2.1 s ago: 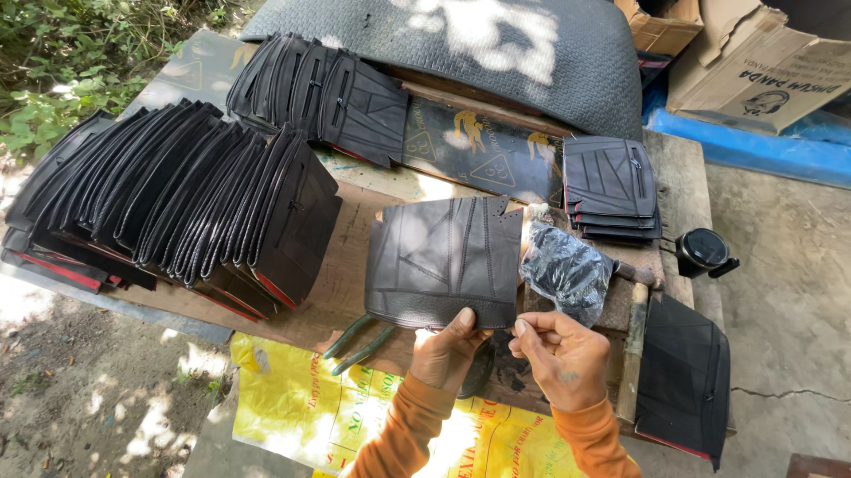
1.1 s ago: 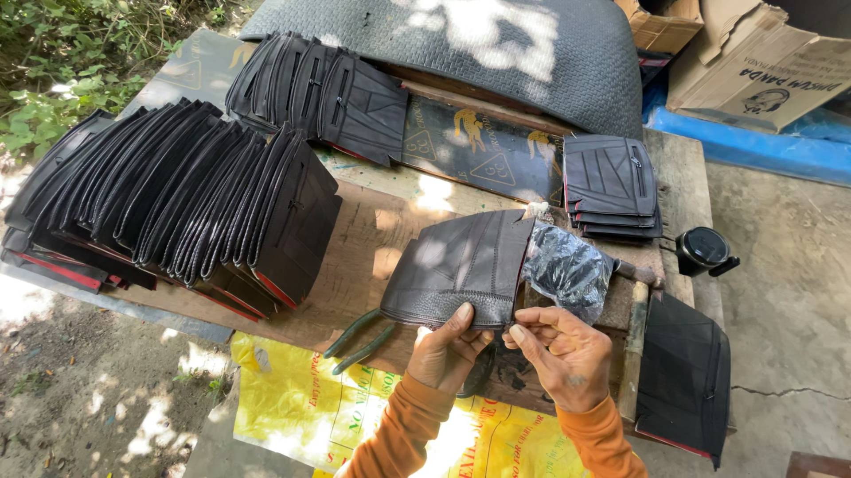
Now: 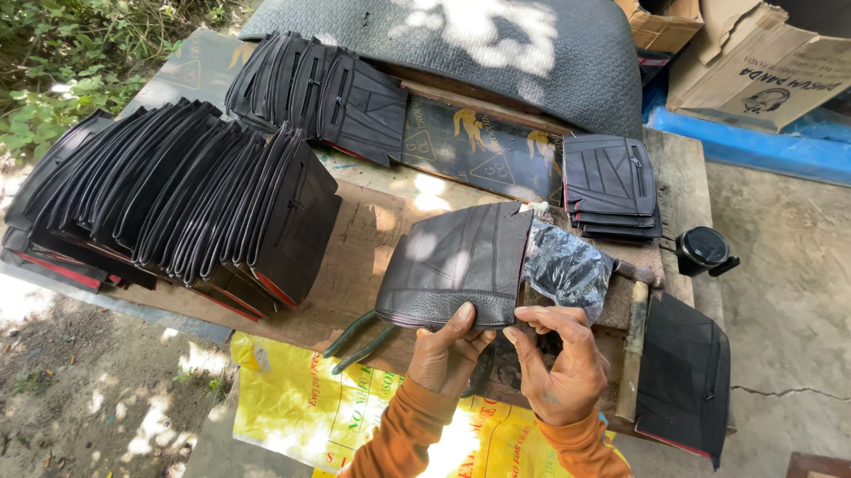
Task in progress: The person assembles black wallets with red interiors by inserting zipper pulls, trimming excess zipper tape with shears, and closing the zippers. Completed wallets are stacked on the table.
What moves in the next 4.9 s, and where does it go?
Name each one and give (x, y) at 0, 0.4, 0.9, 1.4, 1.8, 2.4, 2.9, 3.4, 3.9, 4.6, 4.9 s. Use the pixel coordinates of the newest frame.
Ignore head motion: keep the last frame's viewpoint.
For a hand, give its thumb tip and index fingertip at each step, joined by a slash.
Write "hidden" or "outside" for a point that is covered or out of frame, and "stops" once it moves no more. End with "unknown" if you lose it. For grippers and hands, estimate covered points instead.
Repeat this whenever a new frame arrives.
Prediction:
black wallet with red lining: (455, 268) (461, 269) (462, 281) (467, 287) (497, 283) (631, 187) (628, 178) stops
black wallet with red lining: (295, 220) (295, 220) (295, 220) (295, 220) (295, 220) (295, 220) (321, 202) (332, 208) (329, 225) (303, 186) (395, 220)
large black-handled shears: (483, 368) (483, 368) (483, 368) (483, 368) (483, 368) (483, 368) (483, 368) (480, 347) (485, 347) (531, 371) (585, 375)
left hand: (465, 311)/(470, 303) (468, 311)/(472, 294) (476, 334)/(474, 306) (453, 316)/(447, 293) (462, 286)/(474, 266) (328, 267)/(320, 242) (310, 232)/(305, 196) (310, 235)/(303, 203) (285, 260)/(275, 230) (287, 204)/(260, 196) (341, 227)/(328, 212)
right hand: (509, 330)/(537, 313) (504, 329)/(538, 323) (518, 339)/(516, 294) (532, 345)/(552, 302) (578, 322)/(565, 282) (633, 217)/(624, 216) (491, 362)/(506, 353) (462, 371)/(475, 341) (449, 371)/(462, 345) (535, 411)/(521, 387) (571, 424)/(557, 401)

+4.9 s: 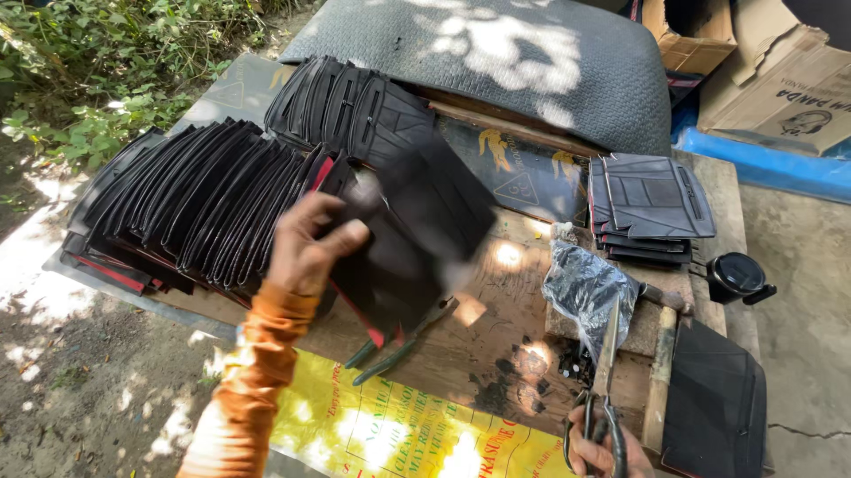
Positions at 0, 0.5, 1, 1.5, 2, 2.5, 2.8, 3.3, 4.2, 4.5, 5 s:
black wallet with red lining: (412, 232) (442, 337) (442, 337) (445, 337) (447, 337) (441, 335) (438, 336) (469, 282) (469, 299) stops
large black-handled shears: (601, 392) (529, 410) (414, 322) (432, 318) (443, 311) (380, 296) (379, 290) (358, 277) (440, 394) (445, 395) (452, 390)
left hand: (361, 239)/(349, 225) (476, 432)/(489, 402) (415, 370)/(406, 343) (398, 353)/(406, 330) (414, 337)/(420, 325) (376, 339)/(366, 321) (381, 325)/(368, 314) (375, 316)/(362, 291) (393, 421)/(402, 389) (404, 420)/(414, 387) (410, 407)/(422, 382)
right hand: (588, 442)/(574, 418) (524, 447)/(527, 412) (517, 350)/(512, 337) (503, 301)/(503, 294) (503, 294)/(506, 294) (491, 327)/(497, 278) (487, 336)/(488, 284) (533, 315)/(535, 312) (522, 370)/(525, 357) (522, 361)/(527, 359) (518, 358)/(524, 355)

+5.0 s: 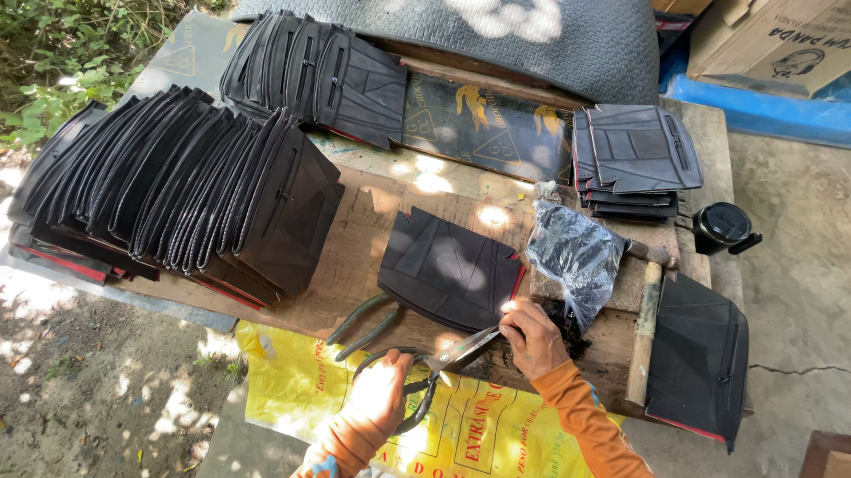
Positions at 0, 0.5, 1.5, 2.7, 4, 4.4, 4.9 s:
large black-handled shears: (432, 365) (406, 372) (421, 373) (432, 363) (416, 335) (429, 307) (429, 286)
left hand: (396, 381)/(407, 356) (376, 387)/(387, 365) (388, 390)/(399, 369) (397, 380)/(405, 358) (409, 361)/(410, 340) (430, 338)/(422, 320) (445, 319)/(432, 297)
right hand: (503, 328)/(509, 324) (517, 344)/(514, 337) (527, 299)/(524, 295) (508, 331)/(511, 329) (528, 317)/(529, 302) (526, 296)/(518, 291) (519, 304)/(514, 301)

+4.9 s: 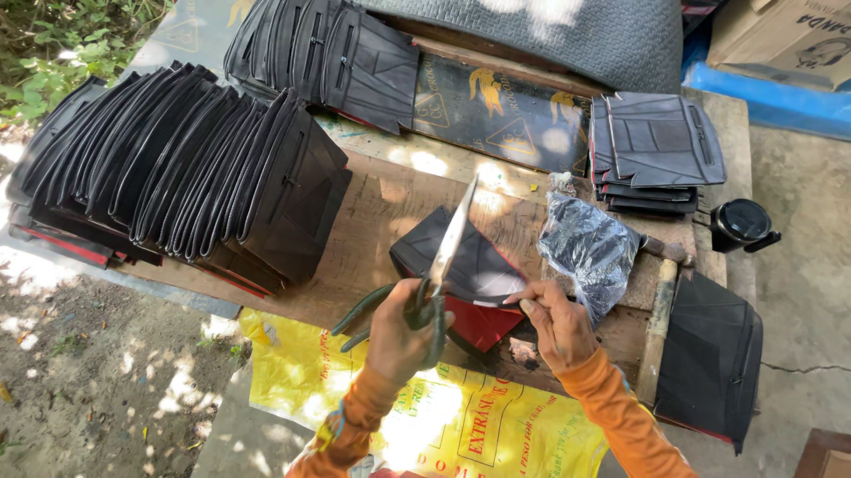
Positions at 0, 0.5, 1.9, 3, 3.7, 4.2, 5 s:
large black-handled shears: (433, 283) (442, 261) (421, 263) (455, 327) (384, 257) (374, 234) (374, 234)
left hand: (450, 317)/(436, 294) (465, 289)/(443, 275) (442, 294)/(436, 275) (451, 389)/(483, 355) (393, 301)/(395, 280) (434, 305)/(447, 286) (483, 340)/(484, 328)
right hand: (527, 302)/(521, 298) (511, 297)/(509, 274) (512, 255)/(516, 248) (517, 246)/(523, 241) (523, 291)/(520, 291) (609, 417)/(606, 401) (546, 298)/(546, 298)

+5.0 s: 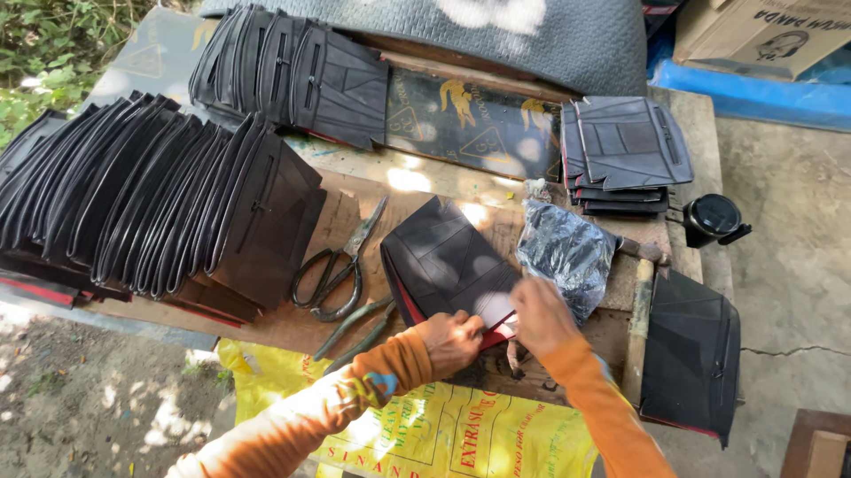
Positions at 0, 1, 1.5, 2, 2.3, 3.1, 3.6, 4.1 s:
black wallet with red lining: (449, 270) (456, 315) stops
small black zipper pull: hidden hidden (543, 328) hidden hidden (509, 247) (508, 248) (508, 255)
left hand: (467, 348)/(467, 337) (469, 281)/(465, 260) (458, 267)/(478, 257) (475, 284)/(482, 268) (490, 267)/(484, 251) (495, 262)/(498, 256) (493, 263)/(494, 257) (488, 263)/(480, 260)
right hand: (527, 304)/(527, 303) (548, 314)/(546, 306) (546, 323)/(542, 320) (592, 323)/(591, 316) (565, 284)/(553, 275) (519, 250)/(515, 242) (513, 255)/(513, 245) (517, 272)/(516, 268)

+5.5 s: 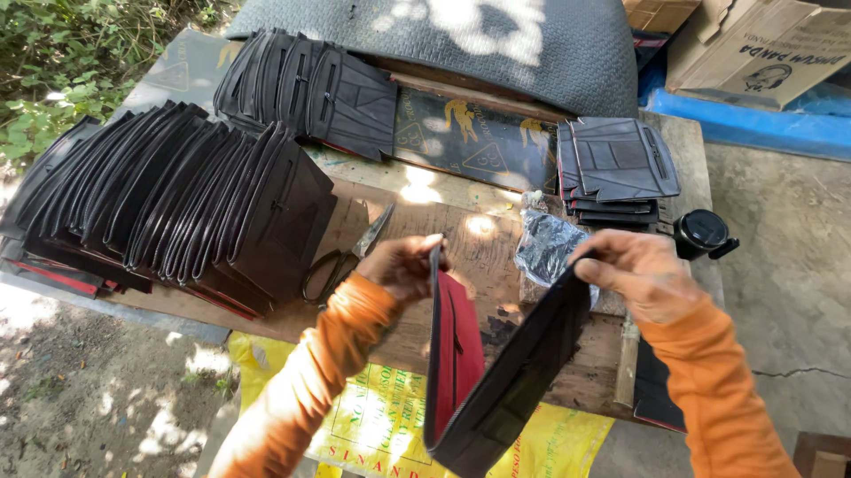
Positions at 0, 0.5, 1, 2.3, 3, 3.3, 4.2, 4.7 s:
black wallet with red lining: (499, 365) (497, 345) (485, 344) (480, 355) (484, 355) (483, 359) (480, 361) (492, 358)
small black zipper pull: (440, 243) (472, 243) (485, 262) (496, 289) (493, 290) (492, 287) (491, 283) (492, 278)
left hand: (429, 238)/(431, 246) (461, 252)/(472, 252) (481, 277)/(479, 278) (486, 292)/(491, 282) (482, 288)/(490, 281) (483, 285)/(486, 287) (479, 281)/(490, 276) (481, 279)/(489, 279)
right hand: (586, 270)/(579, 266) (527, 267)/(524, 258) (512, 281)/(517, 254) (510, 293)/(504, 275) (508, 291)/(502, 275) (504, 288)/(500, 276) (501, 283)/(503, 280) (502, 277)/(508, 261)

